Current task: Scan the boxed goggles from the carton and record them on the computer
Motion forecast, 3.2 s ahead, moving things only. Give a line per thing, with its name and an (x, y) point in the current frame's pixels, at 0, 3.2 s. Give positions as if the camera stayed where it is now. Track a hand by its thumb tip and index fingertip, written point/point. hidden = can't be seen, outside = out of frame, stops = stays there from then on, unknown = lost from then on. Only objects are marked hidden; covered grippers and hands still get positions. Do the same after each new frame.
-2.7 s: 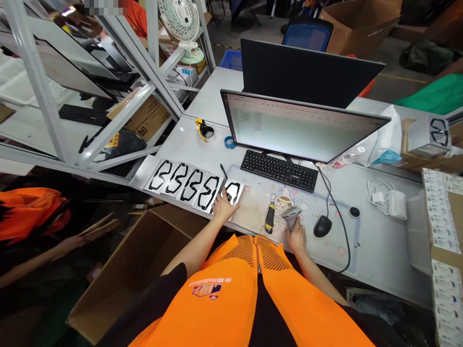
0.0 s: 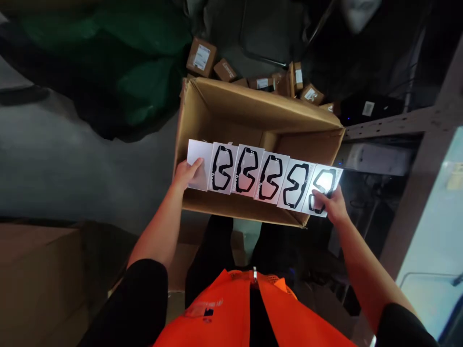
left hand: (202, 158)/(200, 160) (237, 250)/(232, 245)
right hand: (312, 191)/(323, 182) (209, 343)/(206, 335)

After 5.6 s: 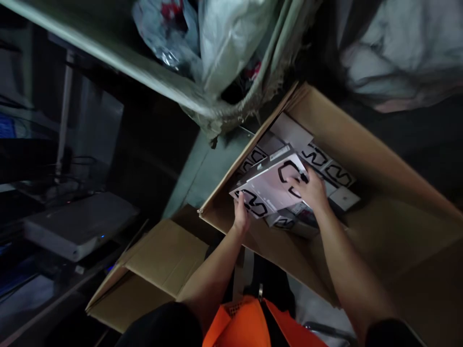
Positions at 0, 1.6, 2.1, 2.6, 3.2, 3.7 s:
goggles box: (250, 202) outside outside hidden hidden outside
goggles box: (279, 181) outside outside stops
left hand: (241, 191)/(242, 188) outside outside outside unknown
right hand: (289, 177)/(299, 163) outside outside unknown

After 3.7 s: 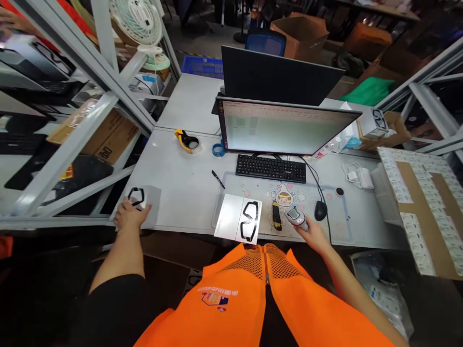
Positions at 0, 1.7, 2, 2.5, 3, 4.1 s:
gray barcode scanner: (297, 219) (294, 218) (287, 222) (293, 219) (296, 222) hidden
goggles box: (239, 219) hidden (245, 198) (162, 200) (145, 196) (147, 203)
right hand: (294, 226)/(298, 225) (293, 228)/(290, 221) (290, 234)/(288, 226) (294, 228)/(296, 225) (295, 231)/(297, 227) unknown

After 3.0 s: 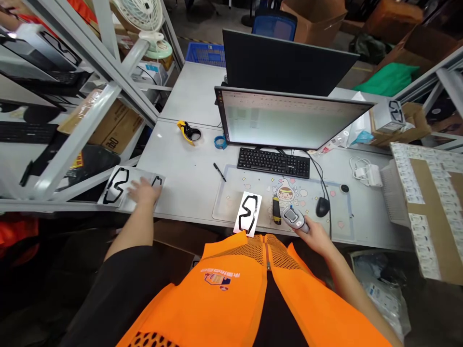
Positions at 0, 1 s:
left hand: (161, 185)/(144, 177) (237, 229)/(244, 214)

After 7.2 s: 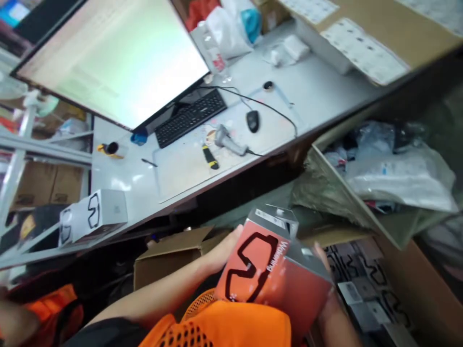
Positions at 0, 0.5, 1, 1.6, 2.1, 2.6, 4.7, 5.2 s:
goggles box: (250, 265) (143, 193) (150, 200) (152, 192) hidden hidden hidden hidden
goggles box: (281, 218) (131, 154) (144, 174) stops
goggles box: (302, 287) (124, 171) (94, 159) (110, 133) (156, 150) hidden hidden hidden
pair of goggles boxes: hidden hidden hidden hidden hidden hidden (310, 249) (323, 262)
goggles box: hidden hidden hidden hidden hidden hidden (320, 278) (338, 295)
left hand: (252, 237)/(258, 238) (126, 177)/(131, 180) (132, 189)/(141, 193) (135, 178)/(138, 184) unknown

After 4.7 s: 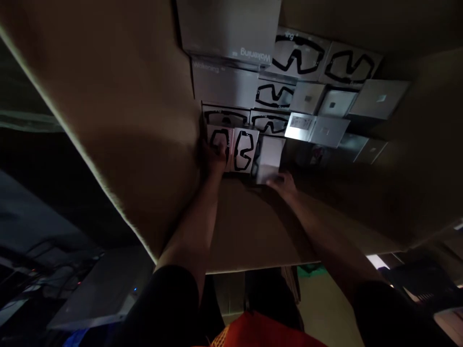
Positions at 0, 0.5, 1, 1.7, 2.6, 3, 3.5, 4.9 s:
pair of goggles boxes: (233, 150) (248, 154) hidden outside outside stops
goggles box: (270, 159) (291, 167) hidden hidden hidden hidden hidden hidden
left hand: (220, 141)/(207, 135) (227, 140)/(225, 143) unknown
right hand: (272, 172)/(282, 169) (282, 150)/(290, 143) unknown

